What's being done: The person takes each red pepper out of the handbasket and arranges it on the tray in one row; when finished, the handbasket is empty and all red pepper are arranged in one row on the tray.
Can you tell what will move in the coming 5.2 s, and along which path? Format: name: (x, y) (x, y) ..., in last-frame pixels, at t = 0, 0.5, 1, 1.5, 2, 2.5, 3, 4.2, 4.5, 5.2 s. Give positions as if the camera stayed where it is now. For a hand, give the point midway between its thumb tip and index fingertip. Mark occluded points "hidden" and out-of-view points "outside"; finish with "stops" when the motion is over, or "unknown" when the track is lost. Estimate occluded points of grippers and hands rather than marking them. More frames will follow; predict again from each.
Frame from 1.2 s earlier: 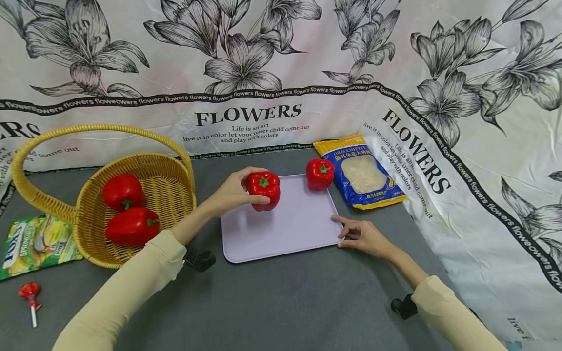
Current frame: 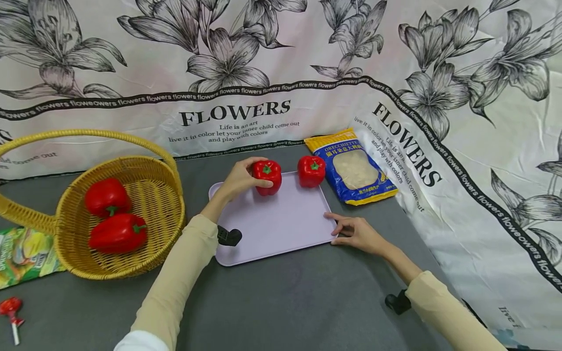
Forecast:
red bell pepper: (267, 177) (274, 173) (282, 172) stops
left hand: (275, 171) (283, 168) (290, 166) (292, 167) (286, 168) (285, 168) (283, 166) (262, 171) (255, 177) (236, 197)

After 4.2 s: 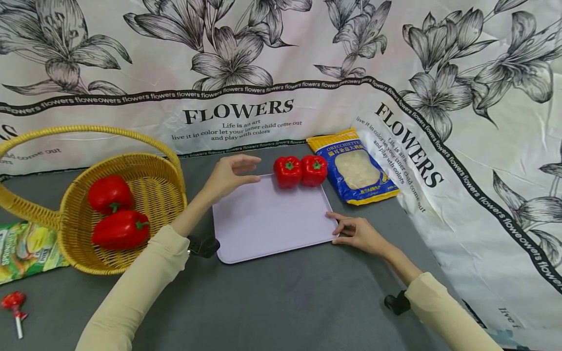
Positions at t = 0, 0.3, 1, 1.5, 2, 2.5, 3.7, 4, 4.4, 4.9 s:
red bell pepper: (121, 229) (121, 229) (121, 229) (121, 229) (121, 229) (121, 229) (125, 228) (128, 227) (136, 222) (143, 216)
left hand: (265, 170) (258, 176) (239, 195) (214, 203) (179, 208) (149, 215) (146, 226) (148, 226) (151, 220) (155, 212)

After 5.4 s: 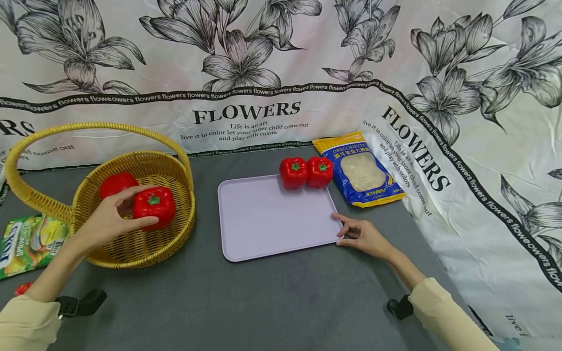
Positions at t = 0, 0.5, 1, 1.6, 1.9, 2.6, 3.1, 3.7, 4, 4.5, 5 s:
red bell pepper: (155, 208) (158, 204) (165, 203) (178, 204) (189, 202) (222, 190) (238, 186) (254, 180) (263, 178) stops
left hand: (163, 203) (166, 198) (171, 197) (186, 197) (197, 196) (229, 184) (243, 181) (259, 174) (268, 173) stops

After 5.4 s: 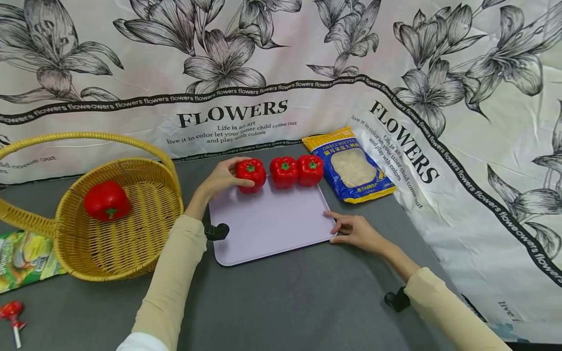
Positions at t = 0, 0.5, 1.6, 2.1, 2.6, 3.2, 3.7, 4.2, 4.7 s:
left hand: (258, 171) (261, 172) (265, 171) (262, 171) (259, 173) (258, 174) (258, 173) (251, 165) (243, 175)

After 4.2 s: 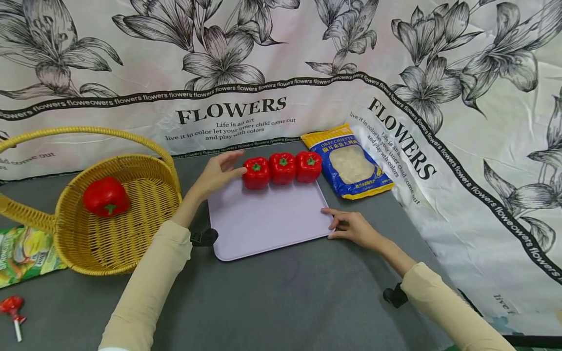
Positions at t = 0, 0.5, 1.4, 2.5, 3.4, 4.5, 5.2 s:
red bell pepper: (106, 197) (106, 197) (106, 197) (106, 197) (110, 196) (115, 196) (117, 194)
left hand: (250, 161) (242, 172) (205, 189) (118, 194) (116, 196) (120, 197) (124, 193)

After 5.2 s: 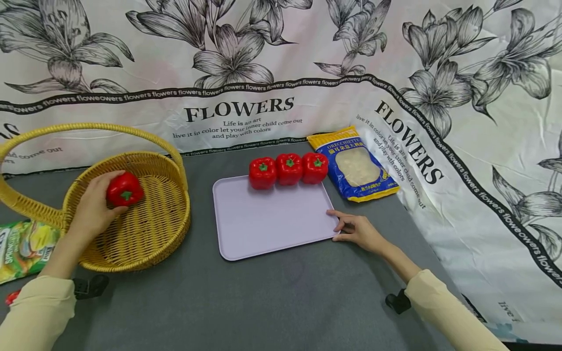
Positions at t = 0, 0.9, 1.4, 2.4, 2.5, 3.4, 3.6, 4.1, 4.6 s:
red bell pepper: (125, 190) (132, 192) (136, 189) (135, 193) (135, 193) (134, 200) (137, 201) (148, 197) (165, 196)
left hand: (131, 190) (135, 191) (140, 182) (145, 185) (144, 186) (142, 195) (145, 195) (156, 191) (173, 191)

